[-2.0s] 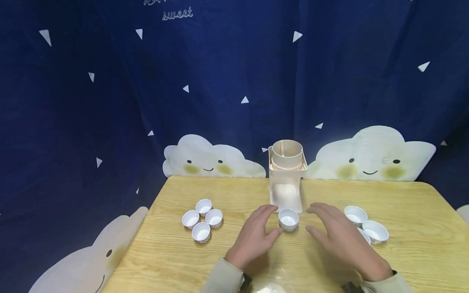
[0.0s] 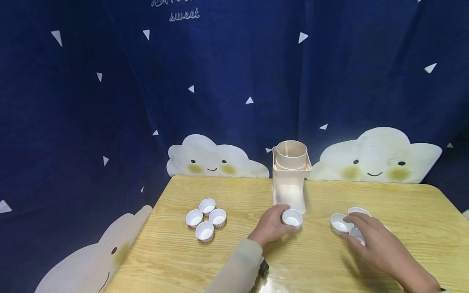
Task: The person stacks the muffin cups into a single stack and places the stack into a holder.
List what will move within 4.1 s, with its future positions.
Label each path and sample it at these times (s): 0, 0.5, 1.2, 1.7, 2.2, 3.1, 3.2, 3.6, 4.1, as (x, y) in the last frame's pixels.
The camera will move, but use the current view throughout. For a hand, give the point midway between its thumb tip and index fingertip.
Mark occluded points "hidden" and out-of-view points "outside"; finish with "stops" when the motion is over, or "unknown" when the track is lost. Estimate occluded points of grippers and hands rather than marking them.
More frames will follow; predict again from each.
white paper muffin cup: (381, 233) (381, 233) (381, 233) (381, 233) (381, 233) (382, 233) (383, 232) (385, 224) (367, 216)
right hand: (344, 228) (349, 228) (368, 230) (385, 225) (380, 230) (382, 233) (382, 232) (385, 222) (367, 215)

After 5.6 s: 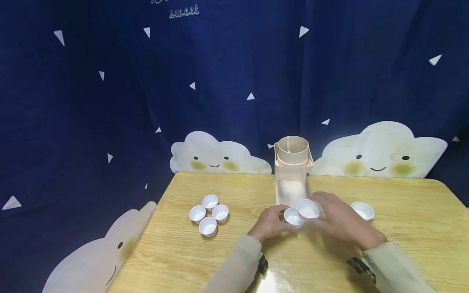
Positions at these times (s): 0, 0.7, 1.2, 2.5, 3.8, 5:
white paper muffin cup: (308, 210) (296, 212) (294, 215) stops
right hand: (310, 209) (298, 213) (297, 217) (303, 212) (369, 221) (362, 233)

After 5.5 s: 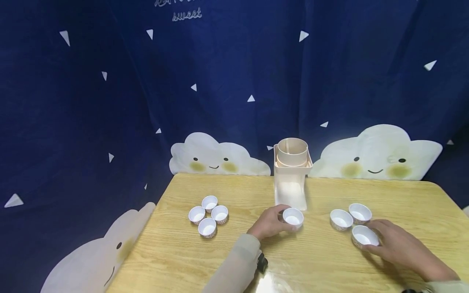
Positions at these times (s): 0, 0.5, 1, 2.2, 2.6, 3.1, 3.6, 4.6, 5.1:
white paper muffin cup: (365, 238) (370, 231) (358, 215) (317, 210) (308, 211) (297, 214) (294, 213) stops
right hand: (364, 236) (371, 229) (360, 216) (319, 210) (310, 211) (300, 214) (297, 214) (296, 220) (296, 218)

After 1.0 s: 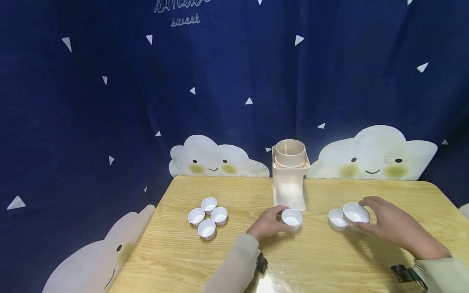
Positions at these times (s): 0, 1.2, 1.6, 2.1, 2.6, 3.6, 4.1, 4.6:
white paper muffin cup: (355, 215) (315, 210) (306, 211) (295, 214) (292, 213) (292, 216) stops
right hand: (358, 215) (317, 210) (308, 211) (298, 214) (296, 214) (294, 220) (295, 218) (300, 211)

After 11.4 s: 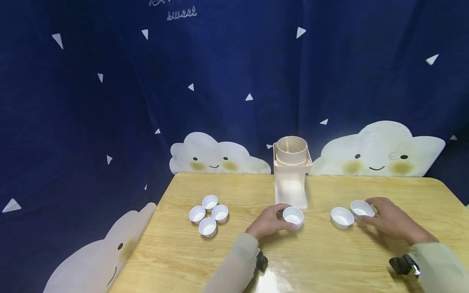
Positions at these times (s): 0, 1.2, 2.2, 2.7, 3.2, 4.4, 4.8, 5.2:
white paper muffin cup: (362, 211) (360, 204) (340, 203) (326, 207) (315, 208) (301, 210) (299, 211) (297, 212)
right hand: (363, 209) (359, 203) (341, 202) (327, 205) (317, 207) (301, 209) (300, 211) (298, 212)

